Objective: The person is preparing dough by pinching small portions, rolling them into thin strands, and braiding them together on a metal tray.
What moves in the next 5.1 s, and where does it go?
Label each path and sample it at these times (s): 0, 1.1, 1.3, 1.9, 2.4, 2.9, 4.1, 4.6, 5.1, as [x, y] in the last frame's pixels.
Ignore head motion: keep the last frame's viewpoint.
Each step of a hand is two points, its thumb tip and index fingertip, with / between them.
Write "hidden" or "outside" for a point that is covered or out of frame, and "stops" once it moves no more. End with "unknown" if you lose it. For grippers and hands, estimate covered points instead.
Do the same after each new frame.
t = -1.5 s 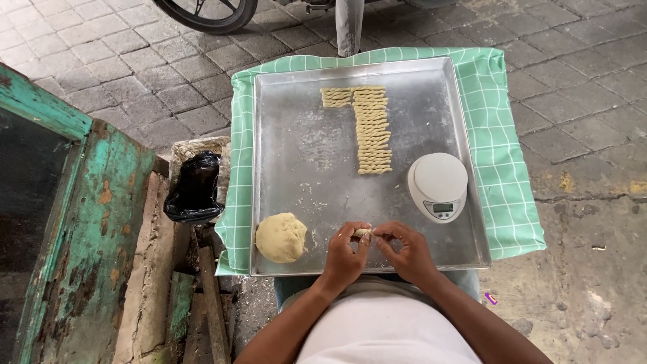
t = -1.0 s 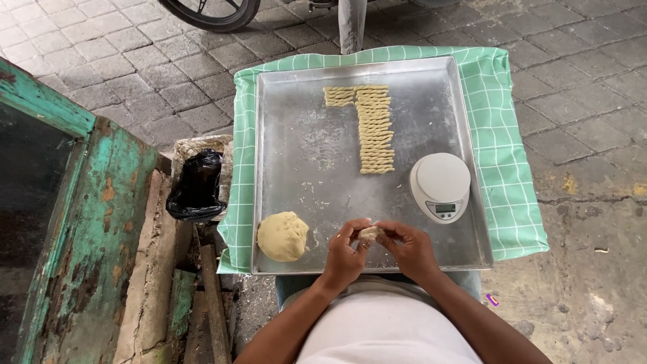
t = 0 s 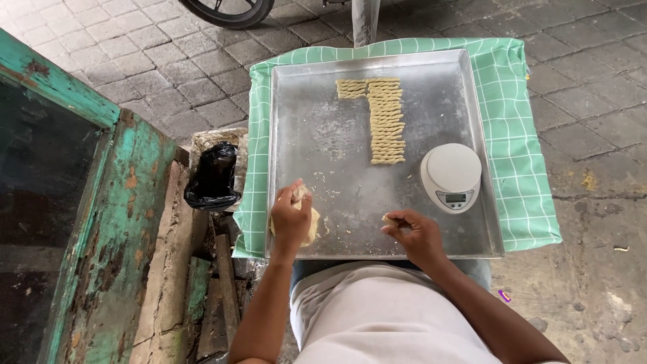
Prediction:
tiny pinch of pale dough: [388, 219] [382, 218] [380, 222] [378, 223] [380, 224] [381, 220] [383, 226] [418, 201] [457, 173]
left hand: [309, 194]/[302, 183] [306, 192]/[304, 182] [372, 224]/[373, 214] [377, 227]/[379, 225] [380, 228]/[379, 226] [376, 226]/[376, 225] [376, 230]/[377, 231] [377, 226]/[377, 226] [373, 228]/[376, 219]
right hand: [383, 227]/[388, 216] [386, 225]/[381, 216] [384, 224]/[380, 214] [380, 226]/[381, 218] [383, 222]/[382, 219] [382, 228]/[382, 213] [386, 225]/[384, 220] [463, 166]/[464, 164] [501, 172]/[502, 166]

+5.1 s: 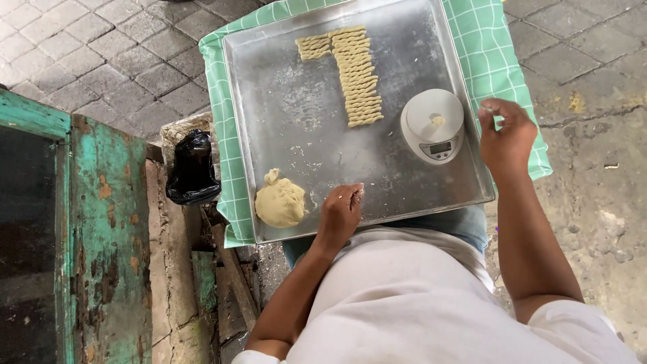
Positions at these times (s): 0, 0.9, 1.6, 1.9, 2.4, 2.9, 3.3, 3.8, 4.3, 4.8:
small lump of pale dough: [271, 176] [271, 176] [271, 176] [271, 176] [271, 176] [271, 176] [272, 175] [272, 174] [263, 161] [272, 153]
tiny pinch of pale dough: [438, 120] [438, 120] [438, 120] [438, 120] [438, 120] [420, 137] [406, 151] [388, 168] [374, 188] [372, 189]
left hand: [359, 194]/[361, 185] [370, 197]/[364, 198] [363, 195]/[364, 195] [361, 194]/[362, 192] [356, 193]/[360, 186] [335, 204]/[339, 189] [269, 178]/[272, 165] [267, 176]/[268, 169] [261, 165]/[261, 155] [269, 156]/[268, 156]
right hand: [484, 111]/[484, 104] [457, 127]/[462, 120] [386, 182]/[382, 171] [367, 194]/[362, 189] [393, 161]/[392, 158] [435, 120]/[441, 114] [425, 127]/[428, 122] [388, 169]/[388, 163] [376, 192]/[375, 187] [375, 193]/[372, 189]

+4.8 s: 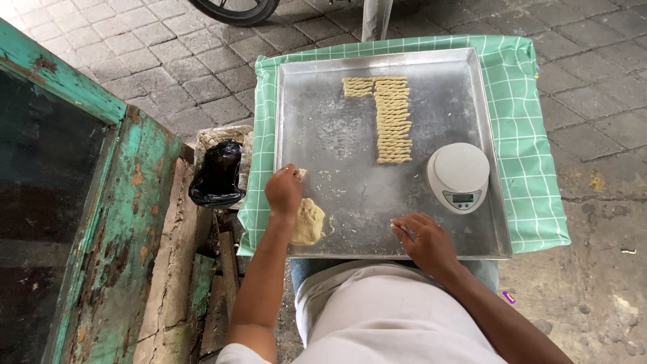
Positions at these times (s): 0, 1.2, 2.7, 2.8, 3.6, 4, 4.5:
left hand: [297, 176]/[297, 176] [295, 176]/[294, 170] [304, 183]/[300, 182] [307, 180]/[301, 180] [305, 173]/[303, 173] [302, 171]/[298, 169] [392, 231]/[389, 212]
right hand: [396, 230]/[393, 225] [395, 229]/[392, 223] [396, 229]/[392, 225] [395, 229]/[392, 225] [395, 230]/[390, 225] [395, 229]/[390, 224] [401, 216]/[397, 212]

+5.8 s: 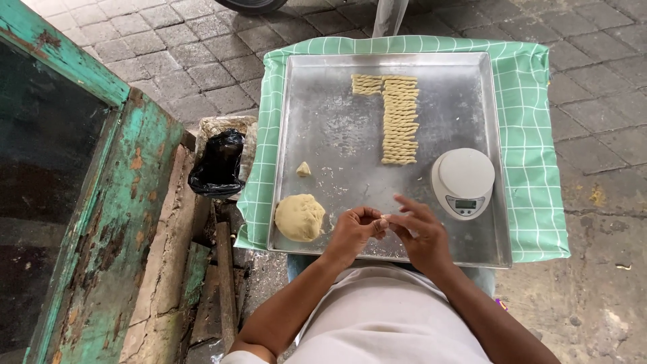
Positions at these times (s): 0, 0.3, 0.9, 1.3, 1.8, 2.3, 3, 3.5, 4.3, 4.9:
left hand: [388, 220]/[383, 218] [390, 219]/[386, 222] [393, 225]/[389, 233] [390, 219]/[401, 228] [389, 218]/[394, 226] [387, 224]/[391, 234] [386, 219]/[391, 228] stops
right hand: [390, 225]/[388, 218] [388, 226]/[389, 216] [390, 234]/[390, 211] [388, 224]/[387, 219] [381, 235]/[386, 209] [390, 225]/[386, 221] [387, 227]/[388, 219] [385, 230]/[384, 203] [387, 228]/[377, 215] [385, 228]/[385, 219]

